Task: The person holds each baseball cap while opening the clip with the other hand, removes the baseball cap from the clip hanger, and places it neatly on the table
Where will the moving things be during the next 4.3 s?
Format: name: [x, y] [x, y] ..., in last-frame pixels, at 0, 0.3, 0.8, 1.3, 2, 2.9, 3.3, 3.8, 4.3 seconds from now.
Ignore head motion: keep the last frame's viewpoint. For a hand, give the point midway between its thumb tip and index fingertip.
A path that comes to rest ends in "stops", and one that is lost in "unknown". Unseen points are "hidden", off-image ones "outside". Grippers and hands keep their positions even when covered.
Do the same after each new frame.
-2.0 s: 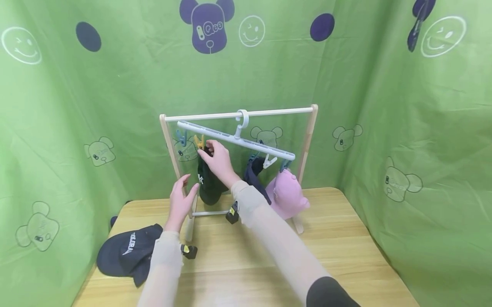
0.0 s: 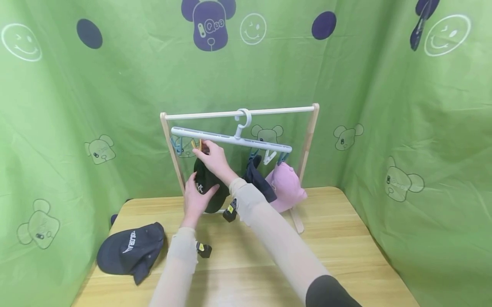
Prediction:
dark green baseball cap: [210, 188] [211, 189] [211, 192] [207, 194] [204, 200] stops
left hand: [219, 177] [219, 180] [212, 183] [206, 184] [202, 185] [203, 188] stops
right hand: [208, 148] [209, 149] [208, 151] [206, 152] [212, 157] stops

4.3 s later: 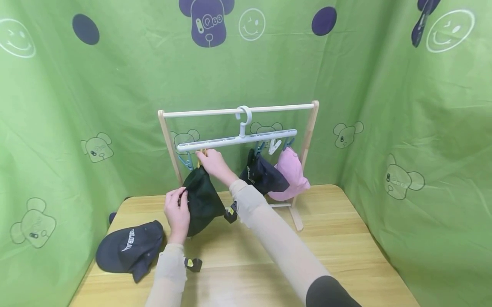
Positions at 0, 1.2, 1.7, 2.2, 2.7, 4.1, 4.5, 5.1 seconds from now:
dark green baseball cap: [201, 201] [193, 210] [186, 214] [176, 216] [166, 219] [159, 231] [160, 233] [165, 235]
left hand: [199, 189] [192, 196] [185, 199] [174, 201] [162, 204] [157, 215] [159, 217] [166, 218]

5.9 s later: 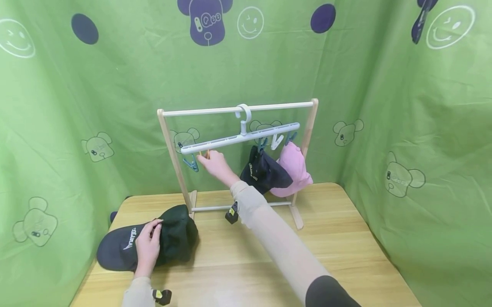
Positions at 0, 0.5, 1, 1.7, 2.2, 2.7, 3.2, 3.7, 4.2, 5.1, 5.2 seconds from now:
dark green baseball cap: [172, 236] [176, 238] [177, 238] [181, 241] [182, 241] [184, 240] [188, 242] [193, 243] stops
left hand: [174, 221] [180, 223] [182, 224] [187, 225] [190, 224] [198, 224] [205, 226] [210, 226] [211, 226] [210, 221] [210, 220]

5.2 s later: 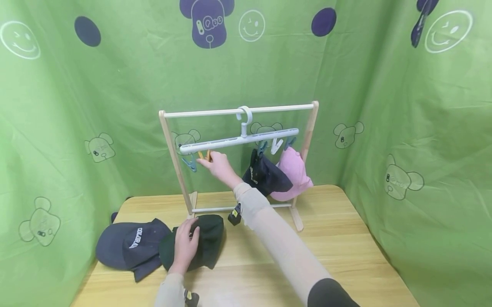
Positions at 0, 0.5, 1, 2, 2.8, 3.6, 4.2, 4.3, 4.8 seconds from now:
navy baseball cap with small lettering: [267, 176] [267, 176] [267, 176] [267, 176] [267, 176] [267, 176] [253, 181] stops
left hand: [211, 221] [213, 216] [216, 211] [225, 204] [238, 193] [249, 183] [254, 179] stops
right hand: [215, 162] [216, 161] [219, 159] [241, 157] [262, 156] stops

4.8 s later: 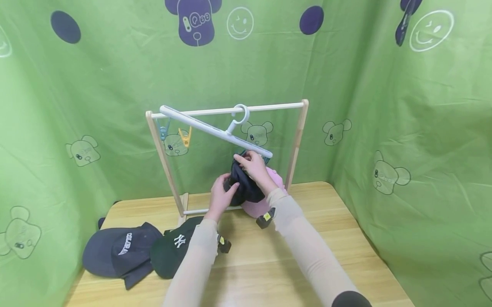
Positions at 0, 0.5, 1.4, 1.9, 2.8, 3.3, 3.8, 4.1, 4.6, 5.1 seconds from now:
navy baseball cap with small lettering: [244, 182] [244, 184] [233, 189] [231, 190] [228, 192] [224, 192] [222, 193] [219, 195] [217, 200] [219, 208]
left hand: [246, 178] [244, 180] [233, 179] [231, 178] [229, 174] [227, 172] [225, 174] [223, 176] [222, 181] [223, 189]

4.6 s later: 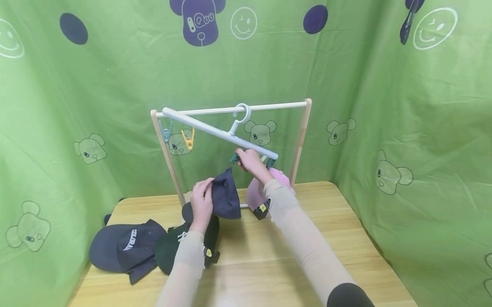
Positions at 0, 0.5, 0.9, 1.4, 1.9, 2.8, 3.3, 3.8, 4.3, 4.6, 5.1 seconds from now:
navy baseball cap with small lettering: [219, 199] [220, 207] [220, 211] [222, 217] [225, 222] [226, 233] [226, 237] stops
left hand: [225, 180] [226, 188] [226, 192] [230, 198] [233, 206] [242, 218] [247, 223] [249, 227] [250, 231] stops

